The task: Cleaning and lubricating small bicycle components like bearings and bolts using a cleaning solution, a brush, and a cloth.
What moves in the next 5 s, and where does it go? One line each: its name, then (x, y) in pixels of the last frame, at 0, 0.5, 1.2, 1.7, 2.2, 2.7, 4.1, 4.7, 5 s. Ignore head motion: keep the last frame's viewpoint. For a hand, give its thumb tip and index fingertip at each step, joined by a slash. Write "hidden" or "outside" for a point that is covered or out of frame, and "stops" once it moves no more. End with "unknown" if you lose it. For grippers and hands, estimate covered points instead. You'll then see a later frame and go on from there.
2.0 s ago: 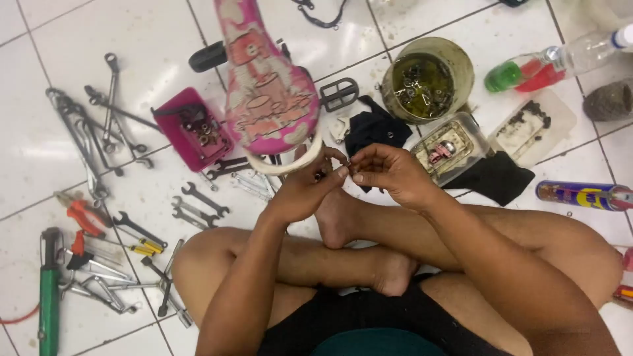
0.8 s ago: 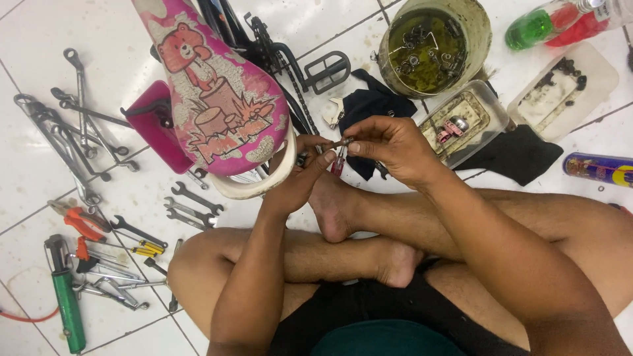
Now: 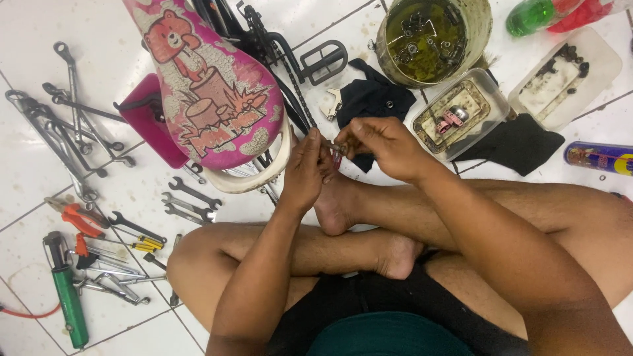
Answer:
metal bolt with nut: (333, 145) (338, 142) (335, 141) (361, 129) (375, 100) hidden hidden hidden hidden
left hand: (313, 130)/(326, 158) (321, 133)/(331, 157) (322, 127)/(331, 159) (325, 90)/(372, 106) (366, 78)/(384, 75) (435, 101)/(433, 111) (369, 109)/(360, 96) (369, 133)/(358, 116) (374, 111)/(368, 102)
right hand: (354, 120)/(342, 143) (349, 123)/(349, 157) (346, 142)/(344, 145) (443, 55)/(433, 58) (448, 41)/(439, 44) (454, 37)/(444, 42) (409, 59)/(415, 50) (388, 51)/(388, 50) (387, 60)/(386, 56)

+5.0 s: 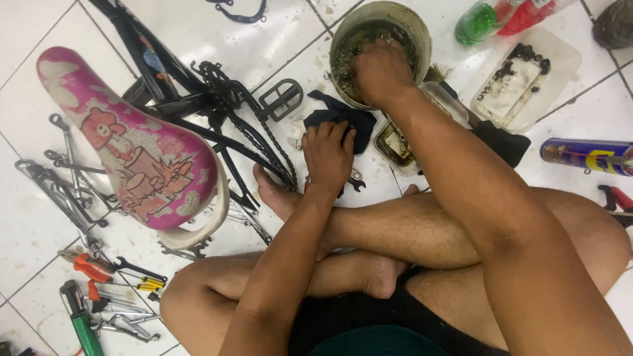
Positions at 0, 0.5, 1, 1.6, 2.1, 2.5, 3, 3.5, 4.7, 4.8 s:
left hand: (352, 133)/(346, 123) (366, 126)/(362, 123) (352, 150)/(343, 144) (338, 155)/(330, 153) (338, 155)/(331, 153) (339, 155)/(332, 153) (340, 155)/(332, 154) stops
right hand: (362, 77)/(362, 72) (380, 69)/(374, 64) (376, 73)/(376, 68) (378, 67)/(360, 48) (369, 60)/(373, 58) (364, 69)/(361, 65) (363, 71)/(368, 65) (373, 49)/(372, 43) (379, 54)/(375, 57) (386, 41)/(388, 54)

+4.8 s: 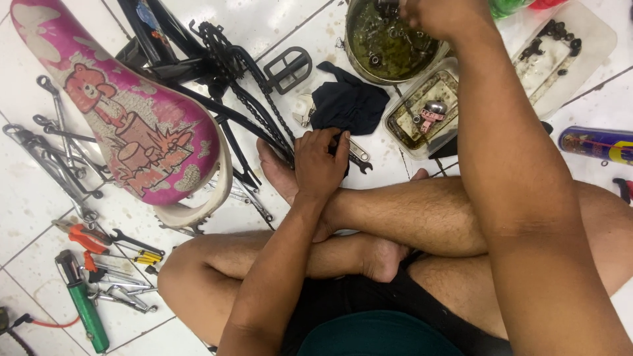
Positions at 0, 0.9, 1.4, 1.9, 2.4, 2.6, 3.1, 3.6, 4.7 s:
left hand: (348, 135)/(340, 136) (346, 133)/(338, 132) (351, 138)/(340, 125) (353, 136)/(342, 127) (351, 135)/(340, 126) (351, 135)/(340, 126) (350, 136)/(341, 128) (351, 136)/(340, 128) (345, 125)/(336, 115)
right hand: (410, 2)/(409, 18) (410, 23)/(402, 13) (408, 30)/(400, 21) (404, 41)/(395, 42) (426, 20)/(420, 21) (427, 22)/(423, 29) (433, 8)/(424, 9) (408, 25)/(393, 8) (427, 38)/(417, 31)

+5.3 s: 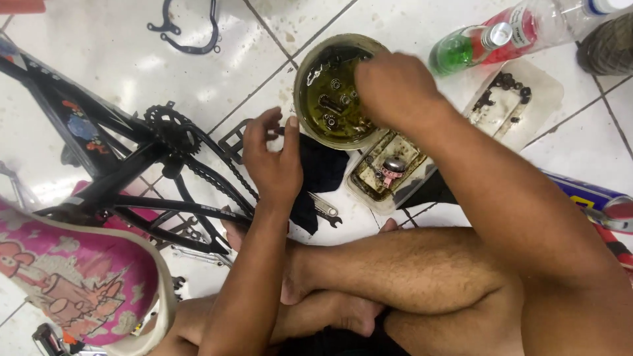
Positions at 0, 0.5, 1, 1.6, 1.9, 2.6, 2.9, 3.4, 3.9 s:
small dark bolt: hidden hidden hidden hidden (331, 96) (331, 108) (331, 114) (368, 109) (349, 125)
left hand: (294, 121)/(281, 111) (299, 149)/(296, 147) (300, 156)/(296, 151) (299, 158)/(294, 153) (299, 159)/(294, 154) (301, 158)/(296, 152) (334, 141)/(318, 117) (363, 130)/(364, 107) (345, 136)/(345, 117)
right hand: (379, 98)/(382, 93) (332, 123)/(336, 117) (363, 104)/(350, 110) (339, 100)/(331, 95) (338, 100)/(331, 93) (347, 92)/(342, 80) (348, 115)/(336, 107) (373, 126)/(376, 109) (369, 136)/(364, 116)

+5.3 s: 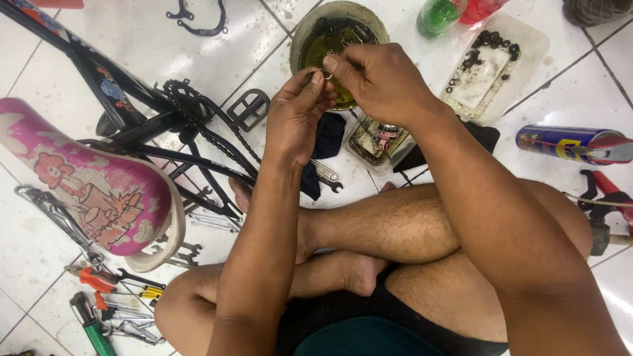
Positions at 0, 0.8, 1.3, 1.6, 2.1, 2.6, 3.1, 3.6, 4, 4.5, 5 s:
dark navy cloth: (325, 138) (318, 131) (291, 131) (294, 158) (267, 171) (286, 210) (296, 197) (287, 206) (301, 184) (295, 160) (300, 162)
small dark bolt: (318, 75) hidden hidden hidden hidden hidden hidden (268, 199) hidden hidden hidden
left hand: (317, 79)/(325, 72) (297, 135)/(294, 129) (264, 146)/(273, 134) (292, 142)/(297, 143) (260, 170)/(266, 153) (240, 188)/(269, 178) (267, 199)/(271, 173) (226, 199)/(263, 190) (288, 164)/(297, 160) (313, 158)/(291, 166) (306, 160)/(290, 163)
right hand: (327, 62)/(345, 85) (347, 71)/(342, 66) (305, 123)/(307, 109) (297, 154)/(295, 160) (276, 204)/(272, 204) (277, 213)/(269, 183) (294, 172)/(287, 156) (297, 202)/(317, 183) (317, 183)/(309, 166) (318, 145)/(310, 144) (321, 141)/(312, 148)

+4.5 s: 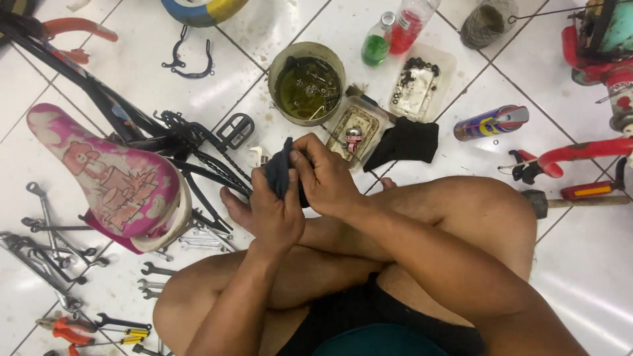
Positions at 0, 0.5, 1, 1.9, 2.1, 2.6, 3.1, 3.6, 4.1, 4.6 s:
dark navy cloth: (281, 172) (285, 175) (289, 176) (286, 182) (279, 174) (283, 184) (296, 172) (304, 155) (284, 171) (276, 162)
left hand: (294, 168)/(278, 176) (289, 169)/(277, 174) (274, 152)/(284, 168) (285, 161)/(283, 170) (274, 152)/(280, 167) (269, 160)/(282, 167) (273, 158)/(280, 164) (282, 161)/(285, 165) (274, 161)/(280, 158) (282, 167)/(280, 172)
right hand: (297, 153)/(291, 155) (299, 153)/(293, 161) (295, 164)/(294, 162) (291, 157)/(284, 165) (279, 161)/(280, 156) (291, 154)/(287, 162) (309, 137)/(304, 139) (356, 100)/(346, 103) (292, 156)/(290, 145) (294, 161)/(285, 154)

